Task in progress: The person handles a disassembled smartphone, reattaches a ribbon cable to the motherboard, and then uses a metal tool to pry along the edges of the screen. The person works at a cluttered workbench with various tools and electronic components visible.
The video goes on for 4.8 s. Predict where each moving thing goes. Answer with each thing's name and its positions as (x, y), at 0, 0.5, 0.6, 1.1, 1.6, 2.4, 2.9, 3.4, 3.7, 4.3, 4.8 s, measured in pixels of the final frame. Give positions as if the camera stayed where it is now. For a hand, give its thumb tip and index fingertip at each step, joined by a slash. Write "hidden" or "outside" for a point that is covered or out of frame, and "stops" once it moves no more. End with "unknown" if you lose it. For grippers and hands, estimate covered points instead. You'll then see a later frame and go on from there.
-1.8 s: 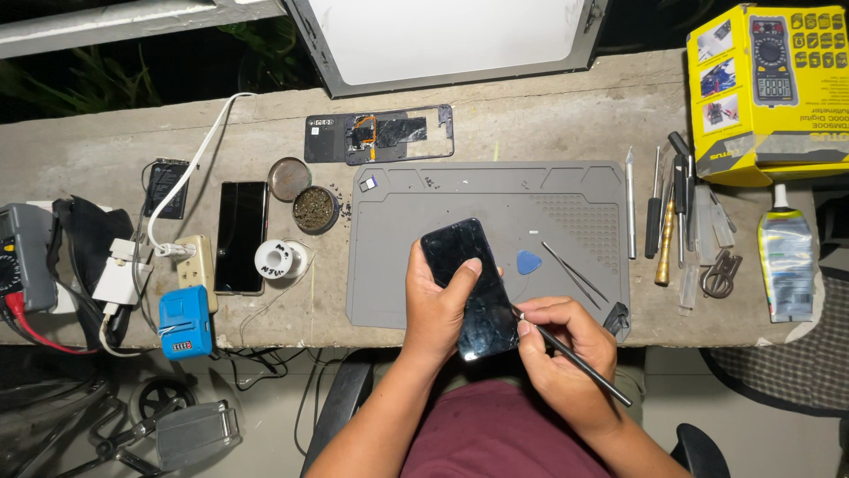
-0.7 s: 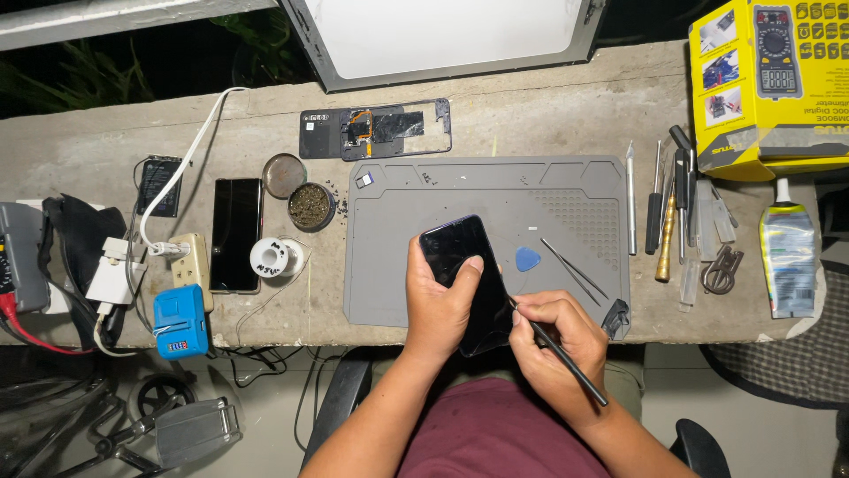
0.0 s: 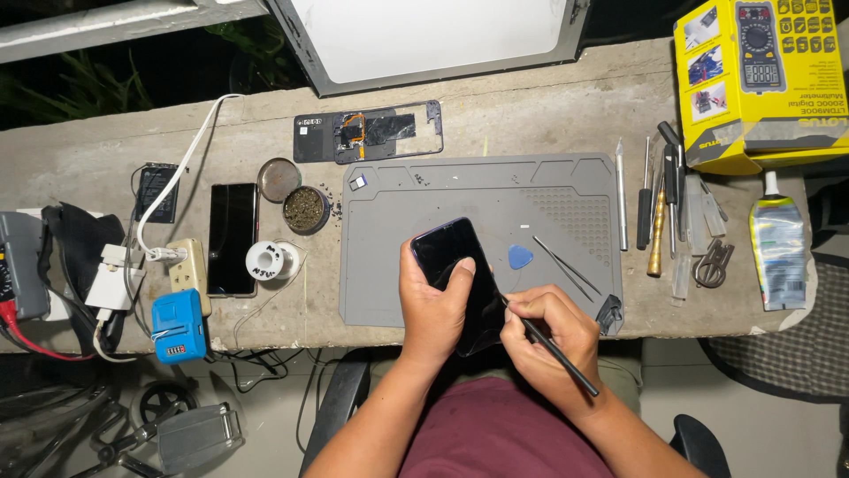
black smartphone with cracked screen: (462, 287) (461, 289) (462, 289) (462, 287) (465, 288) (472, 285) (479, 277) (469, 234) (450, 240) (433, 265) (436, 268)
black-handled craft knife: (548, 344) (551, 346) (552, 347) (552, 351) (551, 355) (583, 320) (552, 287) (564, 295) (534, 303) (530, 300) (520, 297)
left hand: (468, 260)/(447, 244) (466, 262)/(446, 244) (467, 262)/(446, 243) (466, 260)/(446, 242) (469, 261)/(450, 243) (473, 261)/(459, 232) (476, 294)/(477, 235) (456, 289)/(438, 282) (430, 254)/(410, 242) (428, 238)/(425, 227) (430, 236)/(428, 228)
right hand: (514, 306)/(513, 313) (519, 315)/(519, 320) (520, 317)/(520, 322) (520, 318)/(522, 323) (521, 316)/(520, 325) (555, 289)/(537, 277) (503, 275)/(501, 248) (514, 269)/(529, 256) (487, 290)/(509, 277) (505, 273)/(499, 249) (479, 272)/(482, 256)

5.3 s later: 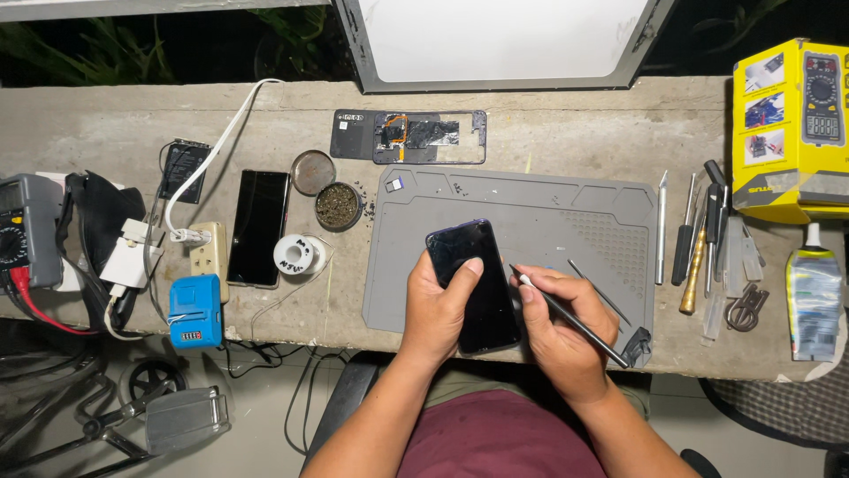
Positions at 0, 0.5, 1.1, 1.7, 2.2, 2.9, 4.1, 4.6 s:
black-handled craft knife: (568, 316) (558, 316) (555, 313) (553, 314) (542, 323) (546, 332) (552, 353) (555, 369)
right hand: (525, 287)/(529, 281) (518, 285)/(525, 283) (515, 283)/(522, 283) (514, 283)/(521, 283) (509, 283)/(515, 291) (512, 294)/(516, 302) (522, 318)/(527, 330) (527, 335)/(532, 349)

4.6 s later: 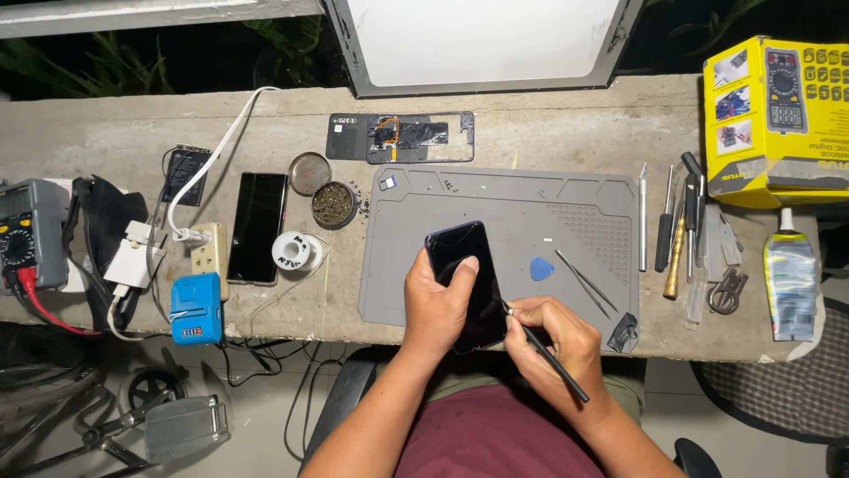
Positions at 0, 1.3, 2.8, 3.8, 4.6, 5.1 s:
black smartphone with cracked screen: (468, 287) (471, 284) (475, 287) (475, 294) (490, 303) (520, 349)
black-handled craft knife: (544, 351) (550, 316) (534, 299) (544, 332) (549, 360) (573, 449)
left hand: (468, 261)/(463, 256) (471, 256)/(463, 244) (473, 261)/(460, 238) (482, 267)/(466, 240) (498, 276)/(487, 250) (536, 326)/(533, 303)
right hand: (516, 320)/(521, 332) (514, 281)/(519, 273) (504, 265)/(505, 266) (518, 299)/(521, 299) (531, 325)/(536, 328) (566, 398)/(572, 408)

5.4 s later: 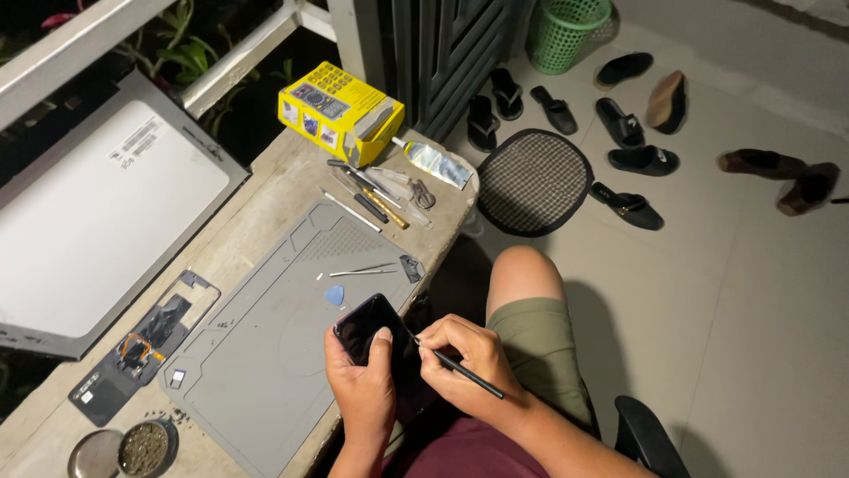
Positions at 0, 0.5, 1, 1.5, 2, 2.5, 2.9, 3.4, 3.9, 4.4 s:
black smartphone with cracked screen: (390, 353) (383, 353) (345, 372) (332, 382) (355, 365) (384, 347) (388, 341) (382, 345) (373, 344) (364, 328)
black-handled craft knife: (456, 366) (450, 363) (416, 371) (397, 376) (421, 363) (452, 354) (457, 351) (454, 356) (450, 361) (446, 345)
left hand: (381, 330)/(366, 319) (372, 327)/(357, 317) (337, 348)/(320, 340) (319, 360)/(301, 355) (344, 340)/(329, 336) (375, 322)/(365, 315) (380, 314)/(370, 305) (369, 315)/(351, 296) (360, 314)/(342, 295) (351, 301)/(340, 293)
right hand: (425, 350)/(428, 350) (419, 344)/(421, 346) (387, 357)/(387, 360) (369, 361)/(368, 366) (393, 347)/(393, 354) (425, 336)/(427, 339) (433, 331)/(433, 333) (425, 341)/(428, 344) (422, 346)/(424, 349) (410, 331)/(415, 334)

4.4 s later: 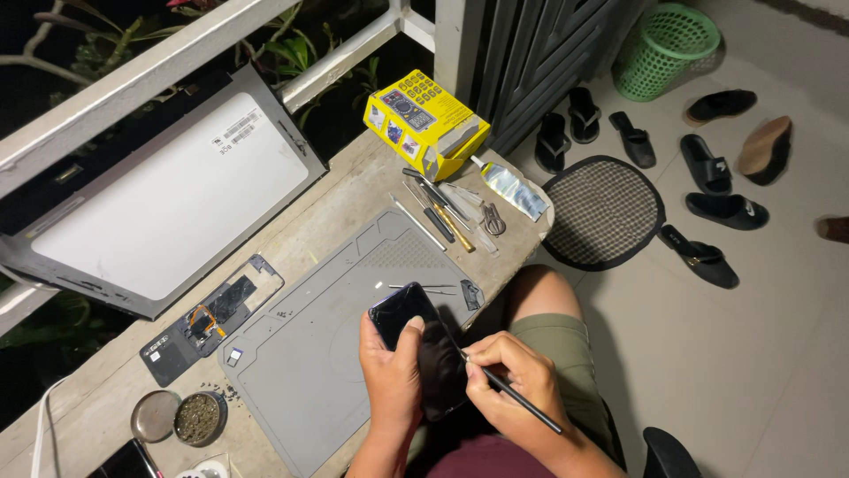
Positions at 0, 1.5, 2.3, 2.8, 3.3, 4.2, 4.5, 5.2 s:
black smartphone with cracked screen: (422, 349) (403, 363) (385, 364) (383, 367) stops
black-handled craft knife: (508, 390) (454, 331) (419, 334) (425, 343) (442, 356) (420, 321) stops
left hand: (413, 320)/(403, 308) (389, 334)/(376, 315) (374, 339)/(356, 325) (371, 344)/(352, 333) (370, 342)/(354, 332) (368, 343)/(346, 329) stops
right hand: (471, 366)/(477, 371) (411, 314)/(411, 313) (390, 319)/(392, 321) (395, 334)/(399, 337) (411, 350)/(413, 351) (383, 315)/(381, 310) stops

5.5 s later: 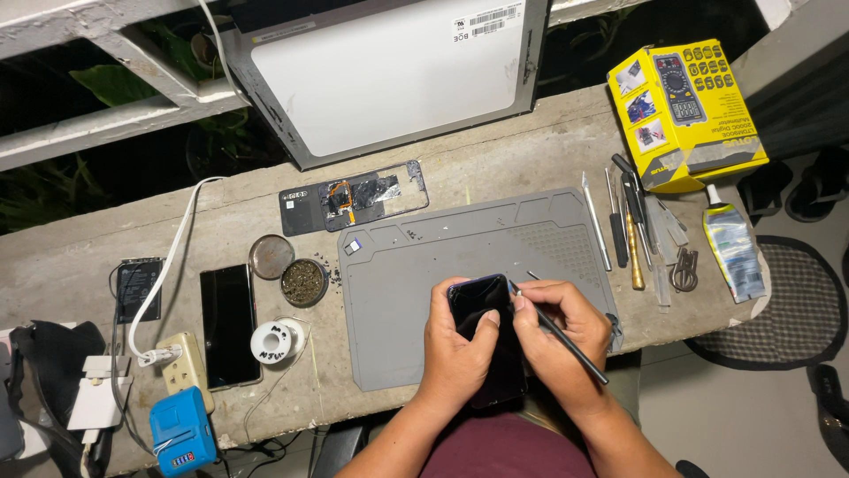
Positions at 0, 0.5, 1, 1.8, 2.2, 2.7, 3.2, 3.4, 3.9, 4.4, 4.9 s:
black-handled craft knife: (558, 333) (555, 334) (554, 336) (556, 372) (562, 398) (569, 420) (576, 360) (560, 333) (546, 326) (543, 327) (541, 338)
left hand: (491, 314)/(474, 285) (491, 314)/(474, 285) (491, 315)/(475, 286) (486, 316)/(468, 288) (483, 315)/(462, 290) (478, 312)/(456, 289) (480, 309)/(460, 284) (480, 310)/(461, 285) (480, 308)/(463, 283) (480, 307)/(463, 283) (484, 314)/(467, 288)
right hand: (522, 297)/(525, 293) (519, 299)/(520, 295) (521, 300)/(520, 298) (527, 342)/(528, 347) (532, 368)/(536, 375) (539, 391)/(543, 397) (534, 327)/(538, 314) (523, 300)/(521, 294) (510, 293)/(507, 288) (509, 293)/(505, 288) (516, 307)/(511, 306)

